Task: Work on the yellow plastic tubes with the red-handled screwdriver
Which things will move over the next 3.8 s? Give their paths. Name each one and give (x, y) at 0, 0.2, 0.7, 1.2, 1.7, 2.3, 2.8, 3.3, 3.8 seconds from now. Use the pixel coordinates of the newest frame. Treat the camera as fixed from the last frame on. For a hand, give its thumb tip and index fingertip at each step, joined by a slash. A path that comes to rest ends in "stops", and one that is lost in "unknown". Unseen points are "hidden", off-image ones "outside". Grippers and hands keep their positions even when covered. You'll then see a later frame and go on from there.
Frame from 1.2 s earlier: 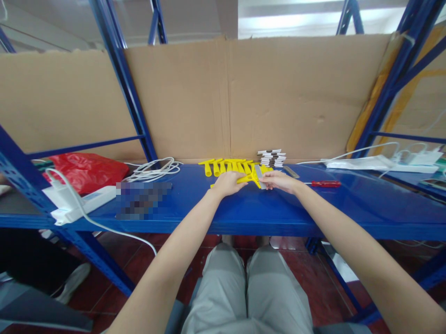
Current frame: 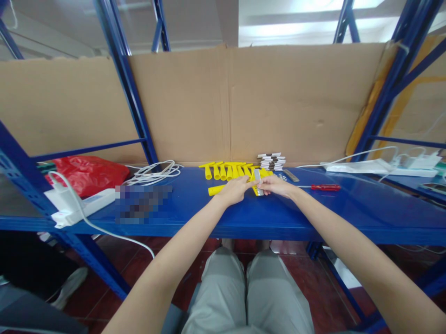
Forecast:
right hand: (253, 187)/(261, 190) (254, 189)/(264, 192) (259, 185)/(261, 184) (258, 181)/(263, 182) (259, 176)/(264, 180) (256, 186)/(261, 188) (256, 186)/(265, 189) (259, 186)/(262, 187) (257, 189)/(261, 191)

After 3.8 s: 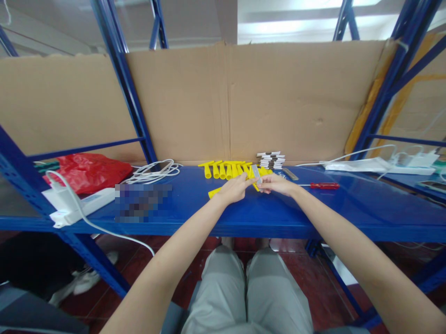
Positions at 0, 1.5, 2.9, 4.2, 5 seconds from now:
metal scraper blade: (257, 176) (259, 181) (255, 188) stops
yellow plastic clamp plate: hidden hidden hidden (264, 173) (269, 163)
left hand: (243, 185)/(257, 178) (246, 186)/(257, 182) (247, 189)/(255, 187) (248, 191)/(253, 192) (248, 191)/(254, 192)
right hand: (256, 188)/(260, 189) (261, 188)/(262, 188) (278, 175)/(273, 178) (267, 177)/(268, 177) (276, 164)/(274, 165)

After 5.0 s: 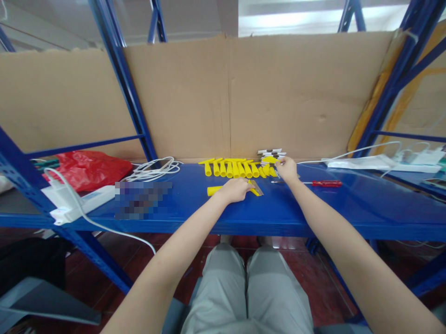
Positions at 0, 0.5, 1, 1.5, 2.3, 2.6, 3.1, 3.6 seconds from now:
yellow plastic clamp plate: (270, 161) (272, 172) (264, 180) (257, 185) (255, 187) (255, 187) (261, 183) (259, 185)
left hand: (248, 188)/(254, 189) (249, 188)/(253, 189) (248, 189)/(253, 177) (249, 189)/(253, 178) (249, 188)/(252, 187) (249, 188)/(250, 190) (250, 185)/(257, 182) (252, 186)/(259, 179)
right hand: (277, 162)/(275, 162) (272, 163)/(269, 168) (261, 181)/(261, 176) (253, 183)/(254, 179) (251, 185)/(254, 179) (261, 165)/(262, 164) (256, 174)/(256, 169) (254, 178)/(255, 174)

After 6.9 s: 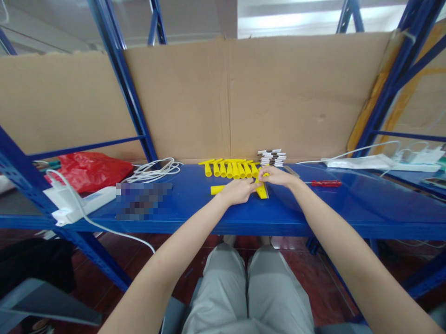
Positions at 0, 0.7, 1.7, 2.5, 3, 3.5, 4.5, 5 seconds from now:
yellow T-shaped scraper handle: (235, 188) (235, 187) (232, 186) (229, 186) (219, 177) (224, 189) (226, 195) (226, 195)
yellow plastic clamp plate: (262, 189) (262, 190) (259, 183) (256, 183) (237, 160) (230, 166) (240, 176) (240, 176)
left hand: (254, 189)/(261, 183) (254, 190)/(261, 186) (251, 184)/(257, 178) (247, 185)/(252, 174) (233, 165)/(238, 155) (238, 169)/(236, 168) (242, 182)/(242, 181) (243, 182)/(241, 182)
right hand: (260, 178)/(260, 181) (260, 179)/(259, 182) (257, 176)/(257, 176) (254, 182)/(256, 179) (289, 166)/(286, 166) (288, 174)/(283, 175) (284, 177)/(282, 177) (285, 178)/(282, 179)

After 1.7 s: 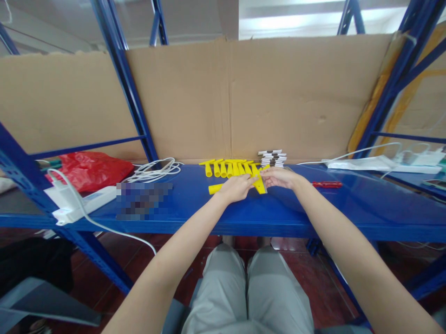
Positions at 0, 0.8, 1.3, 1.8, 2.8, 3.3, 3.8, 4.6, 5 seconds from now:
yellow T-shaped scraper handle: (233, 186) (230, 186) (219, 177) (224, 189) (227, 195) stops
yellow plastic clamp plate: (260, 184) (256, 184) (238, 161) (231, 166) (240, 177) stops
left hand: (251, 185)/(257, 178) (247, 185)/(253, 175) (234, 165)/(239, 156) (238, 170)/(237, 168) (242, 182)/(243, 182) stops
right hand: (257, 176)/(258, 176) (254, 183)/(256, 180) (289, 167)/(286, 167) (288, 175)/(284, 176) (285, 178)/(282, 178) (285, 179)/(282, 179) (285, 178)/(282, 180) (250, 180)/(252, 183) (251, 180)/(252, 182)

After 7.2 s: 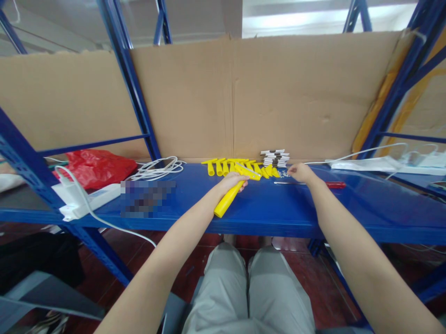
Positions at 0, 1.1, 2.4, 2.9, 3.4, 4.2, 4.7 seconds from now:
yellow plastic clamp plate: (247, 173) (248, 173) (249, 173) (241, 168) (233, 165) (237, 174) (240, 175)
red-handled screwdriver: (327, 185) (327, 185) (327, 185) (327, 185) (315, 181) (297, 174) (292, 177)
left hand: (249, 178)/(245, 183) (249, 178)/(247, 182) (250, 178)/(247, 182) (245, 174)/(243, 177) (238, 173)/(236, 177) (240, 182)/(239, 183) (244, 182)/(242, 184)

